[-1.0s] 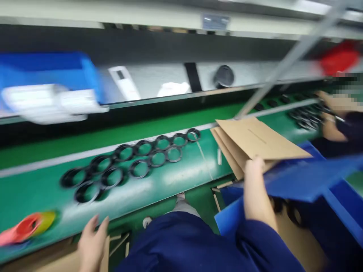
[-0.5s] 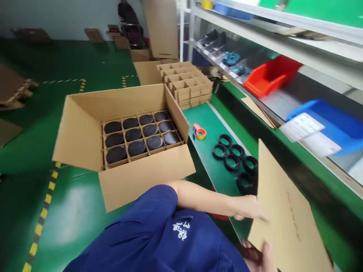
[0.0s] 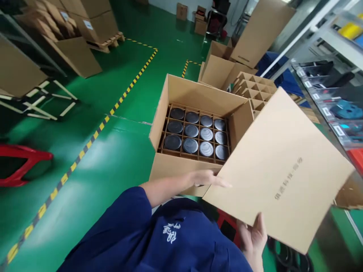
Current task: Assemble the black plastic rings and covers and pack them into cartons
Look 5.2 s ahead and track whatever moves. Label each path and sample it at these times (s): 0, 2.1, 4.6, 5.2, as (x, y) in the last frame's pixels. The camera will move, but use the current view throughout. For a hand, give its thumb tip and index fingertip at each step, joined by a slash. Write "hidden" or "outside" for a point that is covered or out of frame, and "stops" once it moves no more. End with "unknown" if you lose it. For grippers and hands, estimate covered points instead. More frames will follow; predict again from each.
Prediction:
flat cardboard sheet with printed text: (281, 172) (196, 134) (198, 125) hidden
brown carton packed with black parts: (197, 136) hidden (194, 127) (185, 133)

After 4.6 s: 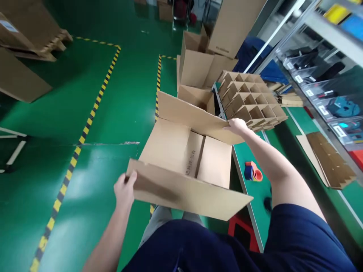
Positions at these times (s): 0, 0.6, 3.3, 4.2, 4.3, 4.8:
brown carton packed with black parts: (190, 159) (181, 164) (178, 165) stops
orange and blue tape dispenser: (253, 172) (253, 172) (152, 149) (163, 156) stops
left hand: (136, 173)/(136, 174) (157, 156)/(153, 147) (175, 160)/(175, 160) (132, 139)/(133, 141) (140, 143)/(140, 146) (148, 148)/(148, 152)
right hand: (219, 129)/(224, 126) (199, 175)/(201, 164) (148, 152)/(155, 153) (155, 155)/(165, 157) (158, 157)/(168, 159) (158, 156)/(168, 158)

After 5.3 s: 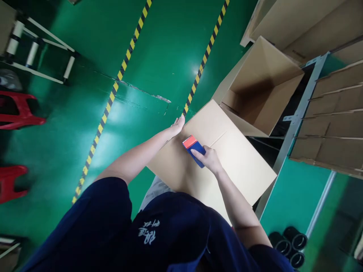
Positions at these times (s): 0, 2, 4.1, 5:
orange and blue tape dispenser: (195, 149) (263, 228) (208, 227) hidden
left hand: (185, 116)/(184, 116) (250, 217)/(244, 209) unknown
right hand: (191, 149)/(200, 155) (265, 227)/(257, 228) (206, 230)/(201, 232) unknown

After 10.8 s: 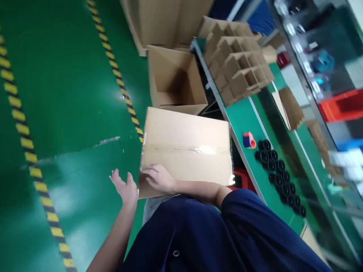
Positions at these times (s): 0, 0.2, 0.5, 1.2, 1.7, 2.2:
left hand: (133, 171)/(122, 166) (174, 134)/(172, 130) (219, 125)/(220, 117) (229, 126)/(224, 124) (223, 124)/(223, 120) (220, 120)/(220, 119)
right hand: (147, 180)/(142, 176) (205, 164)/(203, 167) (233, 186)/(227, 186) (229, 178)/(225, 176) (228, 169)/(219, 168) (232, 150)/(223, 145)

